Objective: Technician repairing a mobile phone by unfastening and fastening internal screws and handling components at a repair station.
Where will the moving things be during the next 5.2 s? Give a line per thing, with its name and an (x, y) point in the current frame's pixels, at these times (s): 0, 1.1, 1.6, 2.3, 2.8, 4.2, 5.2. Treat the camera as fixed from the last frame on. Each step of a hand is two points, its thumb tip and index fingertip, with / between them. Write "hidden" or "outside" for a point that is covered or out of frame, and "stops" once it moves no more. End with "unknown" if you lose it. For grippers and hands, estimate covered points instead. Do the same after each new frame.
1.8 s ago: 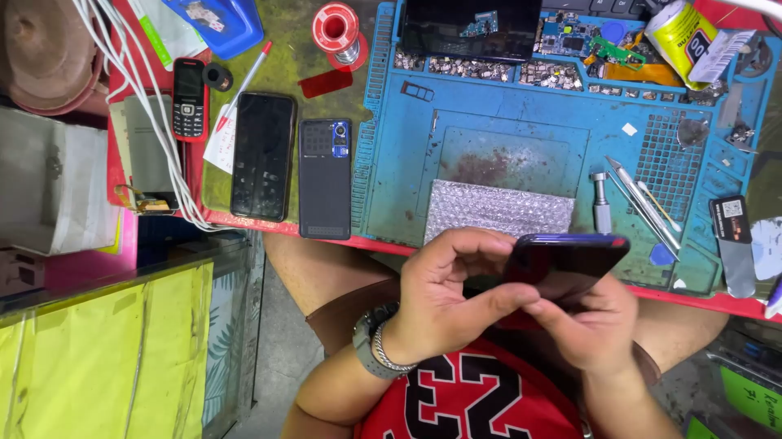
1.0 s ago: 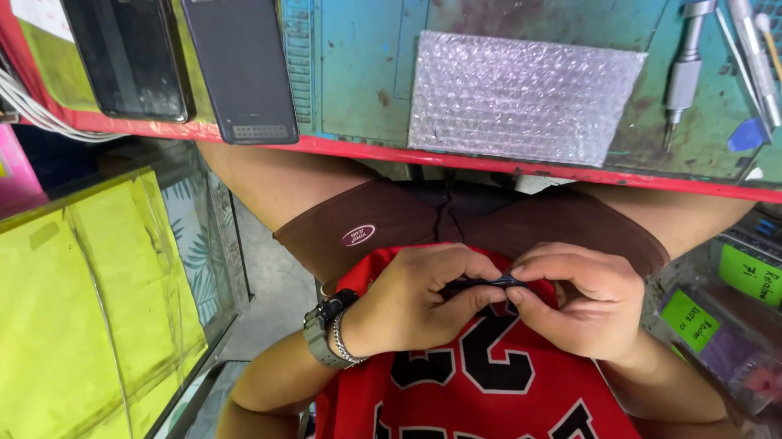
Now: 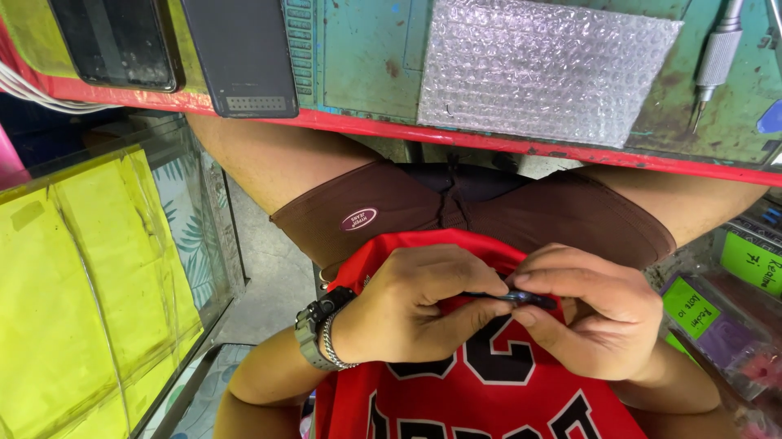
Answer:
dark blue smartphone with black screen: (511, 298) (525, 319) (538, 316) (546, 296) (542, 296) (534, 230) (587, 70)
left hand: (503, 309)/(504, 296) (512, 347)/(519, 300) (512, 330)/(505, 302) (508, 304)/(501, 286) (503, 298)/(487, 296) (515, 248)/(490, 243) (592, 124)/(531, 24)
right hand: (518, 313)/(520, 285) (527, 330)/(531, 302) (531, 328)/(532, 292) (522, 302)/(526, 275) (518, 301)/(522, 276) (547, 211)/(549, 189) (622, 171)/(592, 204)

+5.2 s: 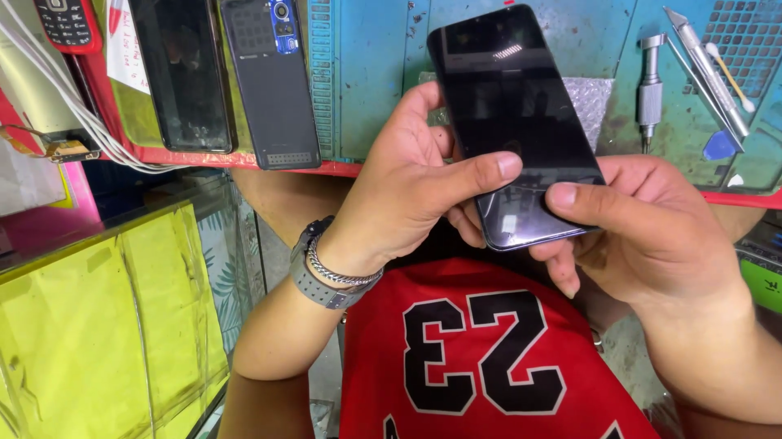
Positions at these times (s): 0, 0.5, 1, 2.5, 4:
dark blue smartphone with black screen: (516, 127) (512, 83) (508, 131) (504, 129) (484, 140)
left hand: (511, 161)/(478, 99) (507, 149)/(461, 76) (452, 124)/(470, 89) (460, 139)/(462, 93) (460, 162)/(439, 112)
right hand: (557, 195)/(541, 222) (534, 200)/(552, 172) (568, 191)/(624, 183) (616, 194)/(648, 172) (620, 190)/(629, 164)

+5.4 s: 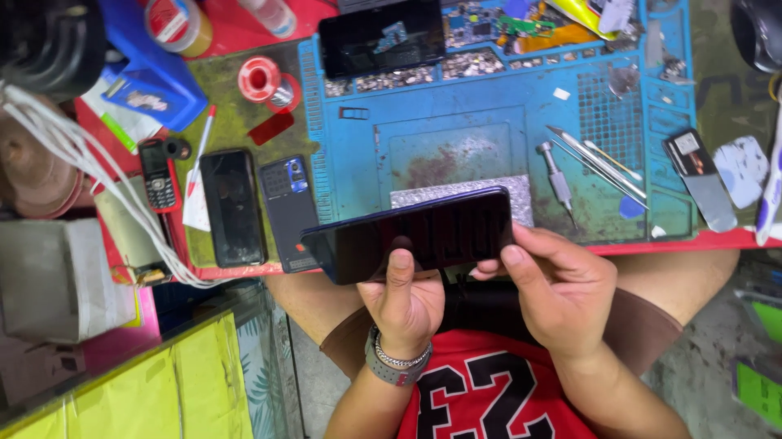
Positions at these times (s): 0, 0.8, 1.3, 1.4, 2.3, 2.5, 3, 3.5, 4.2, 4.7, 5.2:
dark blue smartphone with black screen: (409, 235) (257, 281) (247, 262) (247, 253) (301, 272) (301, 270) (302, 269) (303, 259) (335, 255) (384, 251) (417, 264)
left hand: (407, 255)/(376, 223) (264, 289)/(212, 267) (253, 271)/(215, 246) (252, 267)/(216, 242) (327, 279)/(260, 261) (327, 278)/(254, 257) (327, 279)/(261, 256) (315, 272)/(281, 244) (317, 258)/(329, 223) (360, 250)/(357, 211) (400, 260)/(404, 239)
right hand: (506, 252)/(507, 231) outside unknown

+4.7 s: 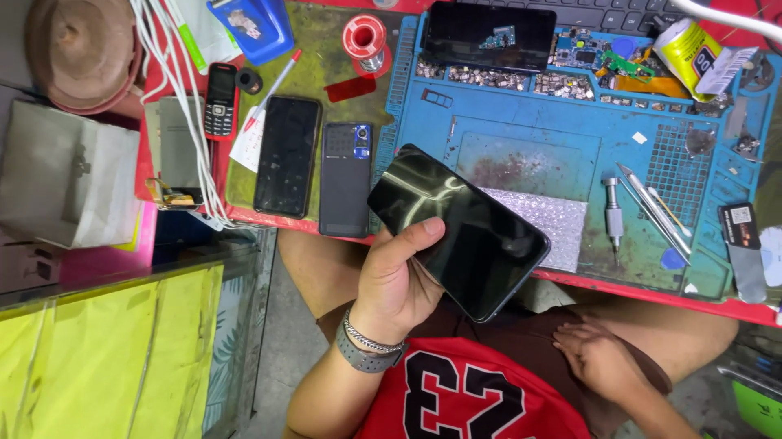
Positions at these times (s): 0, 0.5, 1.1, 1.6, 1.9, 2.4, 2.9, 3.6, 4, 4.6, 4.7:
dark blue smartphone with black screen: (458, 232) (493, 251) (529, 274) (525, 272) (522, 269) (509, 244) (483, 227) (489, 232) (490, 234) (524, 299) (531, 308)
left hand: (438, 224)/(440, 187) (478, 243)/(486, 224) (526, 268)/(527, 247) (528, 268)/(527, 248) (526, 270)/(527, 256) (517, 261)/(508, 224) (502, 251)/(484, 218) (493, 238)/(485, 206) (488, 237)/(483, 204) (519, 335)/(527, 317) (520, 343)/(528, 323)
right hand: (555, 346)/(556, 341) (563, 349)/(555, 330) (544, 371)/(549, 360) (549, 364)/(551, 362) (550, 364)/(549, 364) (549, 373)/(598, 312) (535, 332)/(520, 331) (514, 322)/(511, 326) (517, 307)/(510, 318) (608, 307)/(576, 301) (566, 324)/(561, 280)

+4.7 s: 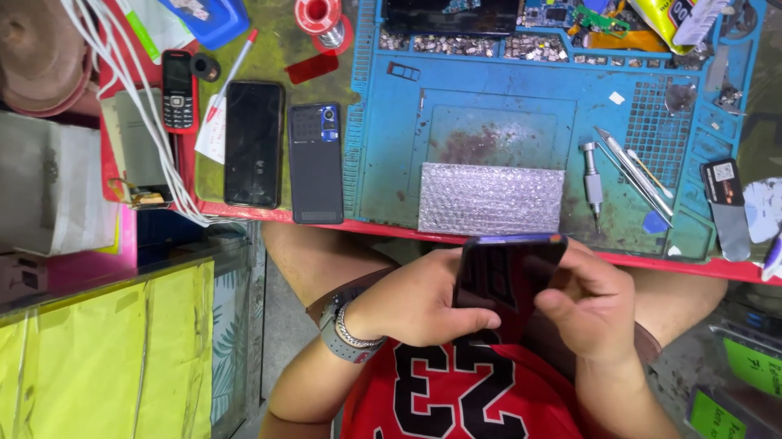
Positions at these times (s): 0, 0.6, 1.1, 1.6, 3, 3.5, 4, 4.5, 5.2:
dark blue smartphone with black screen: (507, 283) (524, 286) (530, 306) (535, 325) (540, 325) (549, 302) (554, 305) (536, 308) (498, 263)
left hand: (495, 319)/(503, 298) (511, 303)/(516, 280) (514, 318)/(528, 293) (519, 353)/(530, 308) (517, 341)/(530, 314) (532, 335)/(522, 284) (535, 325)/(526, 291) (522, 326)/(522, 290) (498, 279)/(498, 269)
right hand: (543, 296)/(538, 252) (522, 310)/(528, 301) (528, 319)/(530, 293) (560, 342)/(540, 301) (546, 324)/(542, 297) (544, 307)/(542, 292) (565, 294)/(564, 302) (545, 317)/(533, 296) (515, 276)/(515, 264)

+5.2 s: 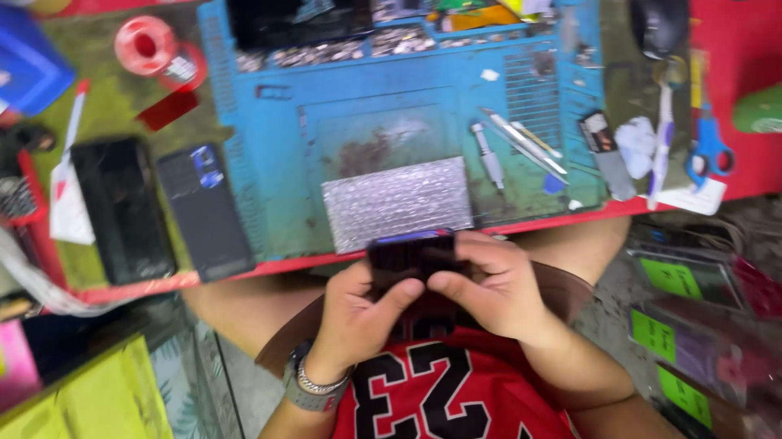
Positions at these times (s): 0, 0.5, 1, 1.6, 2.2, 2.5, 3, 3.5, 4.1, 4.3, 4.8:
dark blue smartphone with black screen: (413, 268) (401, 272) (399, 288) (390, 307) (393, 302) (393, 303) (388, 300) (390, 290) (413, 294) (419, 281) (404, 280)
blue-handled scissors: (706, 137) (691, 127) (683, 223) (510, 271) (504, 260) (505, 261) (603, 178) (676, 129) hidden hidden hidden
left hand: (416, 284)/(415, 274) (402, 259)/(400, 254) (396, 288)/(395, 285) (394, 308)/(401, 301) (390, 304)/(388, 301) (389, 303)/(383, 306) (387, 301)/(392, 291) (391, 282)/(391, 280) (414, 291)/(417, 287) (418, 283)/(419, 278) (395, 292)/(391, 261)
right hand: (431, 277)/(430, 264) (685, 161)/(697, 157) (670, 243)/(697, 191) (574, 302)/(555, 228) (574, 283)/(560, 225) (573, 282)/(562, 227) (631, 230)/(643, 164) (677, 151)/(668, 166) (450, 245)/(443, 252) (473, 249)/(451, 231) (471, 349)/(412, 247)

